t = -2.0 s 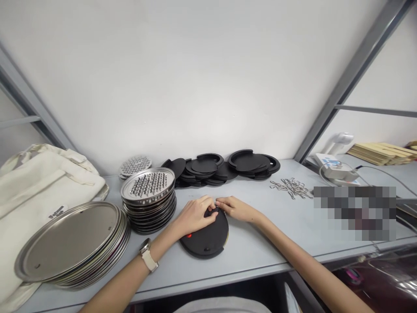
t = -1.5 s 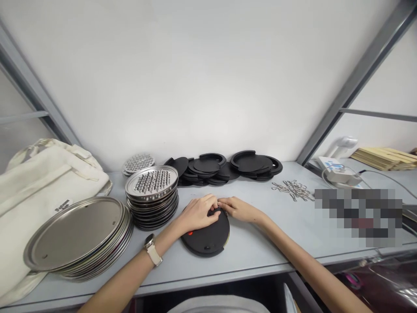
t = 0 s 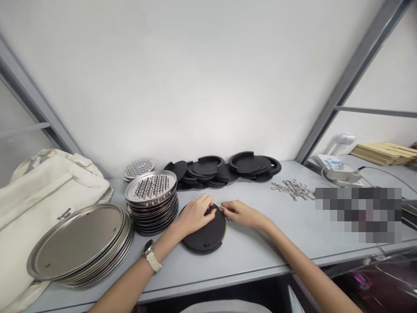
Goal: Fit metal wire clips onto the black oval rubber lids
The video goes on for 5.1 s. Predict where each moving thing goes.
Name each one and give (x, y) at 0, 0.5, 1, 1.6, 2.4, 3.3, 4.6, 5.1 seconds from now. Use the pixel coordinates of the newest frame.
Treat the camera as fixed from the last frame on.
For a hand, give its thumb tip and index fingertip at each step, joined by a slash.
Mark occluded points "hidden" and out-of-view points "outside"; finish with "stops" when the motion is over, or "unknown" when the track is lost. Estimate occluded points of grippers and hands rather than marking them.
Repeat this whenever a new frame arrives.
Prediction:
left hand: (215, 210)/(212, 209) (214, 205)/(212, 208) (199, 193)/(201, 191) (220, 218)/(209, 220) (218, 215)/(207, 219) (219, 217)/(208, 216) (219, 218)/(214, 212) (219, 217)/(213, 213)

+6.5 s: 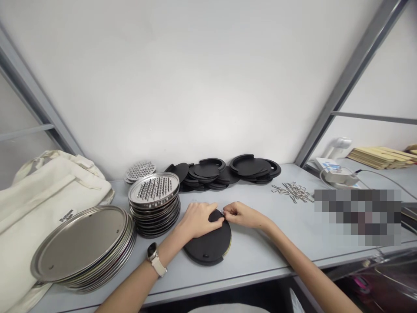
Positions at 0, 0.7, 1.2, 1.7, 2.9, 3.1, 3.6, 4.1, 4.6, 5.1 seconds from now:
left hand: (221, 218)/(213, 214) (219, 215)/(215, 216) (218, 215)/(209, 217) (220, 219)/(204, 218) (220, 217)/(218, 210) (219, 217)/(219, 211) (219, 217)/(219, 211) (219, 217)/(221, 211) (218, 216)/(223, 211) (219, 216)/(223, 214)
right hand: (230, 217)/(237, 218) (226, 207)/(236, 213) (225, 208)/(234, 214) (225, 208)/(235, 215) (222, 209)/(221, 217) (223, 211)/(223, 218) (223, 210)/(223, 220) (224, 211)/(224, 221) stops

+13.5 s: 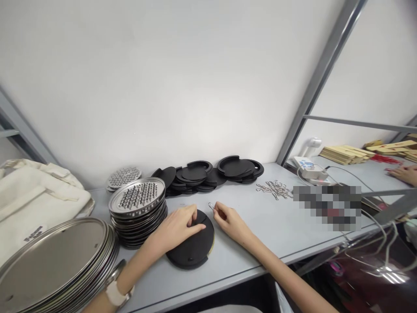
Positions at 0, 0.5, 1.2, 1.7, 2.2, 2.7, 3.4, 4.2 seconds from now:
black oval lid with red sticker: (190, 239) (200, 248) (210, 244) stops
left hand: (203, 226)/(195, 225) (209, 221)/(204, 226) (208, 214)/(208, 217) (204, 217)/(212, 209) (207, 217)/(213, 212) (212, 218)/(212, 215) (214, 220)/(211, 219) (213, 220)/(211, 219)

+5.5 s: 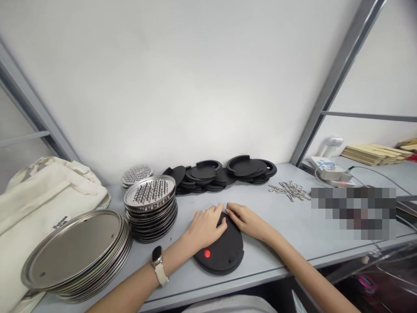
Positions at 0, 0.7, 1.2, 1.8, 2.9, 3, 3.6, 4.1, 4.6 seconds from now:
left hand: (223, 219)/(222, 214) (224, 218)/(224, 212) (224, 219)/(223, 216) (223, 214)/(222, 215) (220, 205)/(219, 207) (221, 205)/(220, 207) (221, 205)/(219, 209) (225, 222)/(219, 220) (225, 221)/(224, 216)
right hand: (228, 210)/(233, 219) (229, 209)/(230, 216) (229, 212)/(228, 214) (230, 206)/(230, 209) (229, 211)/(226, 212) (228, 210)/(226, 211) (229, 209)/(229, 214) (228, 210)/(230, 217) (228, 208)/(233, 218)

